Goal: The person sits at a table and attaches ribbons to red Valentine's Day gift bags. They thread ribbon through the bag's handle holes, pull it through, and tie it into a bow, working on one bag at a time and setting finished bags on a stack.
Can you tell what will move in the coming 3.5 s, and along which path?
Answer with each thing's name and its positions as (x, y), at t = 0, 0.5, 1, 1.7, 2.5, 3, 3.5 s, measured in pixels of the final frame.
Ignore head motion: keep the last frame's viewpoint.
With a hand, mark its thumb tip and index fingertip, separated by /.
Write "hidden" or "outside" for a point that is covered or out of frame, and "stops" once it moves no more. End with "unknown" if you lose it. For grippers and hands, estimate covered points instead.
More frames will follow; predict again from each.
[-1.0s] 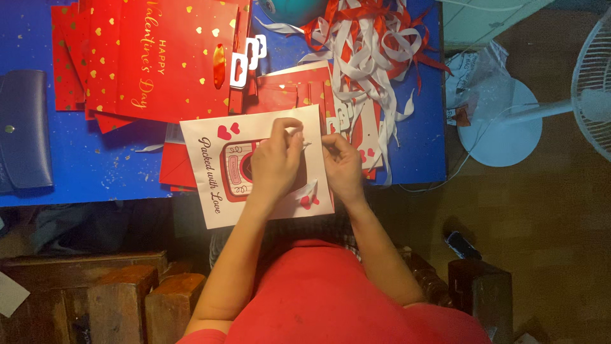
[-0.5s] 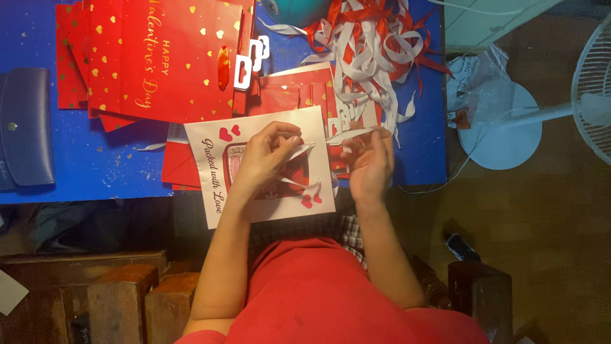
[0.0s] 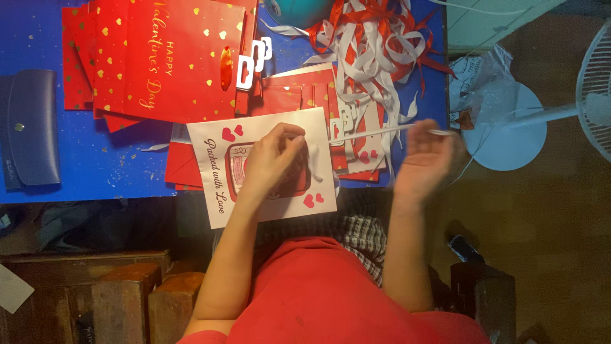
white "Packed with Love" gift bag: (263, 168) (259, 167) (254, 173) (263, 160) (264, 151) (221, 118) (206, 68)
white ribbon: (370, 133) (370, 117) (337, 130) (319, 165) (319, 116) (277, 77) (271, 61)
left hand: (300, 139)/(299, 136) (329, 172)/(320, 126) (303, 175)/(295, 125) (298, 182)/(290, 135) (320, 208)/(320, 207) (293, 172)/(271, 125) (230, 112)/(233, 80)
right hand: (454, 138)/(445, 130) (409, 138)/(423, 123) (322, 158)/(313, 130) (349, 156)/(337, 146) (343, 142)/(332, 107) (298, 106)/(292, 73) (289, 92)/(287, 64)

